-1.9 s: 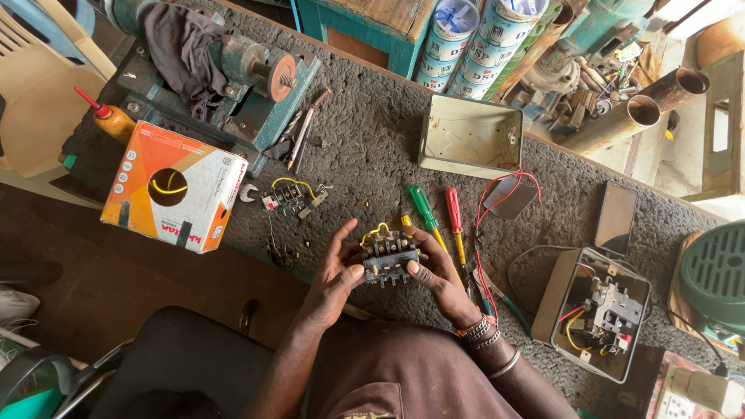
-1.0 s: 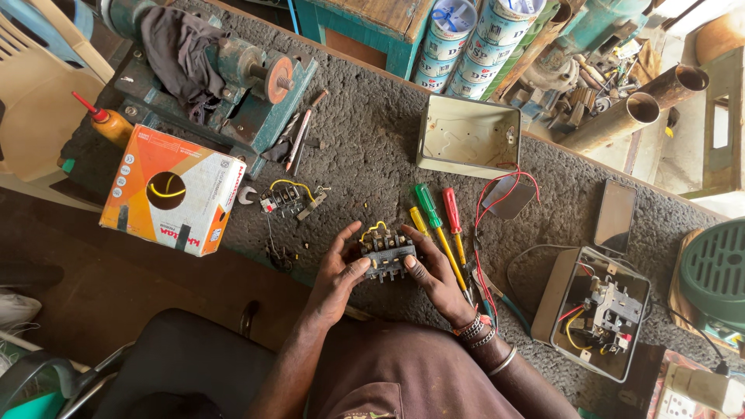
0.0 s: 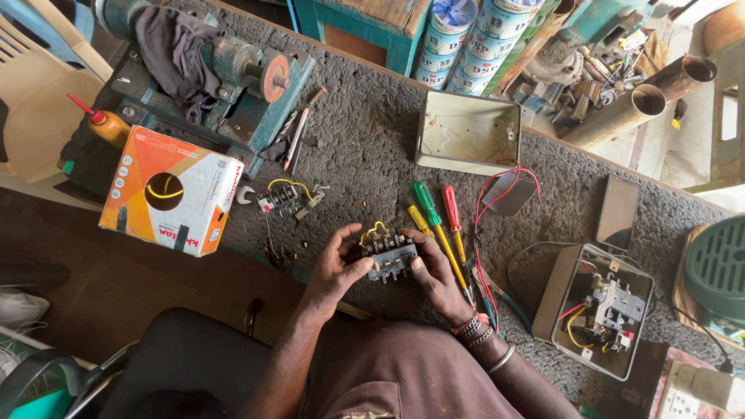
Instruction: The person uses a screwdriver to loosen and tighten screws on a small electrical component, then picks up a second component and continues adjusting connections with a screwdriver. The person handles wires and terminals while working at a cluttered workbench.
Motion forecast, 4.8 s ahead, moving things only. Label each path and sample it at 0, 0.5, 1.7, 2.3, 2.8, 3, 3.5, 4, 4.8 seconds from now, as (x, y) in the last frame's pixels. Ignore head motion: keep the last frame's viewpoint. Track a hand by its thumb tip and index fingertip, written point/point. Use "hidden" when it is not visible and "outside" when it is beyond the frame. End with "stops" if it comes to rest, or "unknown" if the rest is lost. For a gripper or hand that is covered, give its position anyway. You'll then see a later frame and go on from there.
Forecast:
black contactor block with yellow wires: (390, 254) (386, 251) (375, 251) (376, 258) (372, 256) (372, 257) (373, 249) (381, 251) (382, 248)
left hand: (370, 262)/(360, 226) (368, 256)/(360, 230) (358, 230)/(362, 228) (363, 235)/(365, 235) (361, 233)/(364, 233) (359, 233)/(363, 233) (356, 231)/(357, 228) (356, 246)/(358, 237) (356, 241)/(359, 233)
right hand: (412, 262)/(403, 233) (404, 251)/(401, 227) (366, 203)/(363, 194) (364, 227)/(372, 226) (357, 224)/(356, 213) (353, 221)/(361, 220) (357, 210)/(366, 213) (408, 259)/(410, 257) (423, 231)/(431, 224)

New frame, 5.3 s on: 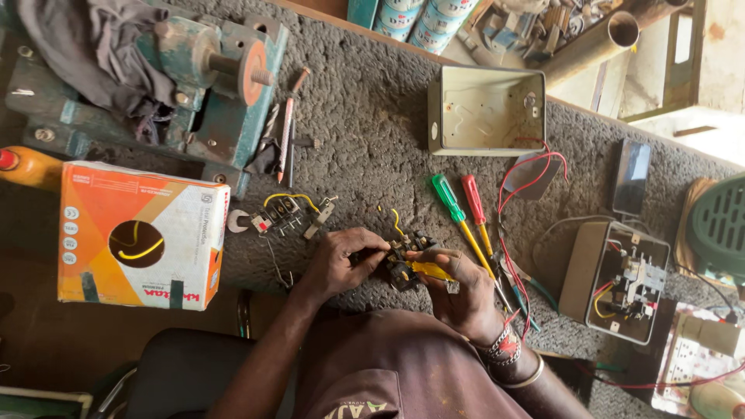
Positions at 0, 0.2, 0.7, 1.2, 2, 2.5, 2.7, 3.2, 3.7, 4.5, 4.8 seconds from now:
yellow-handled screwdriver: (428, 270) (428, 270) (416, 270) (416, 267) (421, 265) (422, 267) (421, 270) (418, 279) (413, 275) (413, 278) (408, 271)
right hand: (419, 273)/(435, 248) (420, 275)/(436, 252) (413, 283)/(428, 260) (421, 278)/(427, 257) (427, 273)/(431, 253) (426, 274)/(436, 257) (422, 280)/(442, 265) (410, 283)/(431, 276) (400, 279)/(424, 278) (411, 276)/(422, 279) (400, 280)/(407, 274)

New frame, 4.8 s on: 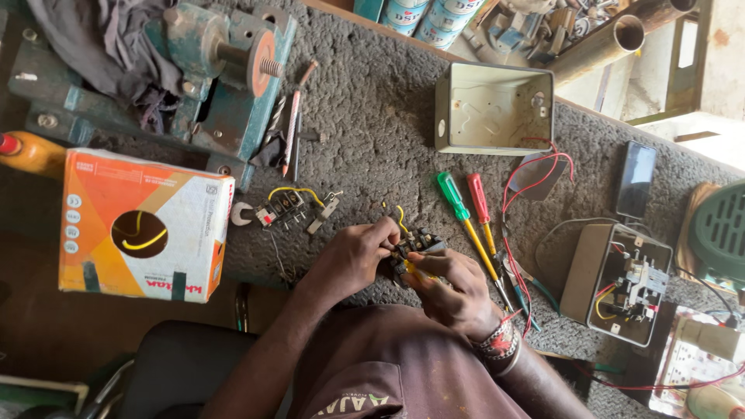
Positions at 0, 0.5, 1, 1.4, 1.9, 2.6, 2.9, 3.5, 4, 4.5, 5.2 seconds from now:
black contactor block with yellow wires: (414, 256) (403, 251) (409, 241) (400, 239) (391, 243) (416, 254) stops
yellow-handled screwdriver: (416, 271) hidden hidden hidden hidden (523, 238) (495, 242) (465, 243) (444, 214) (427, 190) (427, 216)
left hand: (389, 247)/(391, 238) (376, 249)/(386, 240) (378, 240)/(384, 230) (366, 248)/(375, 231) (370, 243)/(377, 235) (384, 220)/(390, 204) (404, 214)/(408, 216) (407, 225)/(408, 221) (410, 221)/(410, 215) stops
right hand: (406, 279)/(415, 274) (412, 291)/(402, 269) (415, 284)/(411, 257) (438, 315)/(425, 285) (408, 297)/(410, 266) (509, 235)/(524, 213) (481, 245)/(487, 226) (443, 233)/(444, 220) (429, 224)/(416, 206) (417, 208)/(418, 211) (432, 214)/(435, 210)

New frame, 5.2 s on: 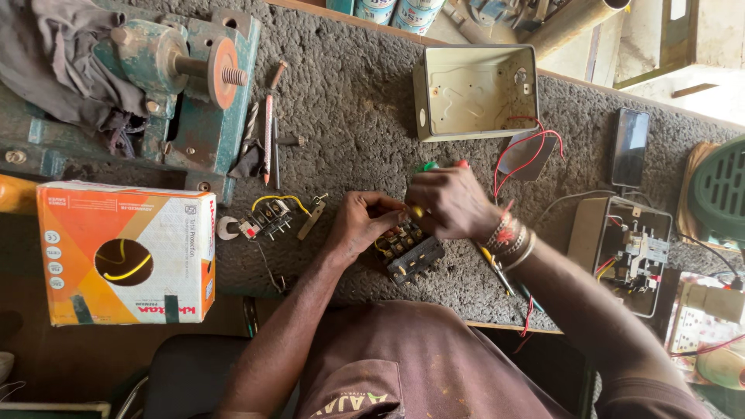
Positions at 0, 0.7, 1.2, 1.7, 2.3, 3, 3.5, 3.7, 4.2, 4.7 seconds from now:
yellow-handled screwdriver: (418, 212) (456, 250) (450, 252) (451, 256) (451, 255) (451, 253) (469, 241) (500, 257) (440, 257) (439, 258)
left hand: (403, 216)/(402, 210) (388, 236)/(393, 230) (393, 233)/(395, 227) (380, 228)/(396, 229) (384, 227)/(395, 228) (381, 226)/(393, 228) (389, 229)/(402, 215) (388, 231)/(409, 219) stops
right hand: (422, 209)/(426, 205) (425, 255)/(427, 230) (424, 254)/(426, 228) (425, 256)/(428, 228) (424, 257)/(427, 228) (424, 255)/(427, 226) (449, 253)/(448, 219) (491, 263)/(496, 239) (441, 265)/(452, 247) (434, 266)/(448, 246)

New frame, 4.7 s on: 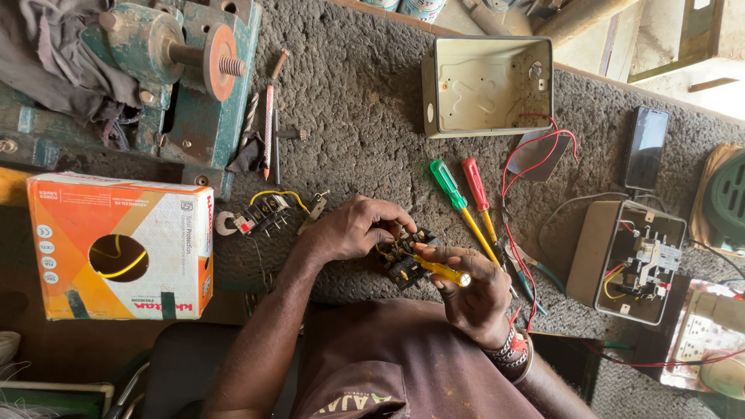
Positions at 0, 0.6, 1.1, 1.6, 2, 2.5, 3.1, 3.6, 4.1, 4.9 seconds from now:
yellow-handled screwdriver: (442, 271) (430, 277) (426, 274) (429, 277) (428, 276) (431, 272) (431, 272) (430, 275) (427, 283) (437, 272)
right hand: (437, 279)/(452, 259) (411, 288)/(445, 287) (409, 279)/(441, 283) (415, 278)/(443, 284) (415, 279)/(443, 281) (415, 280)/(445, 276) (430, 302)/(415, 274) (412, 276)/(427, 267) (422, 293)/(416, 275) (435, 288)/(418, 271)

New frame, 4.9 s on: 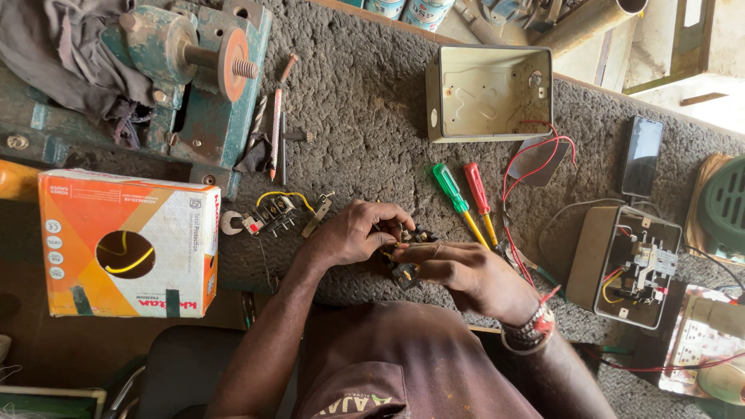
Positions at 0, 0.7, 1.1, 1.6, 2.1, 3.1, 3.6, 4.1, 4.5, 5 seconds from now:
yellow-handled screwdriver: (442, 273) (451, 264) (490, 257) (456, 260) (447, 264) stops
left hand: (394, 239)/(411, 226) (393, 241)/(406, 228) (392, 240)/(401, 230) (392, 242)/(410, 236) (388, 240)/(408, 235) (390, 243)/(405, 227) (378, 221)/(392, 198) stops
right hand: (439, 288)/(424, 271) (449, 262)/(442, 251) (479, 256)/(506, 242) (455, 262)/(465, 254) (427, 267)/(462, 255) (436, 263)/(461, 256) (443, 260)/(469, 255) (437, 264)/(469, 260) (432, 271)/(465, 261) (454, 268)/(459, 264)

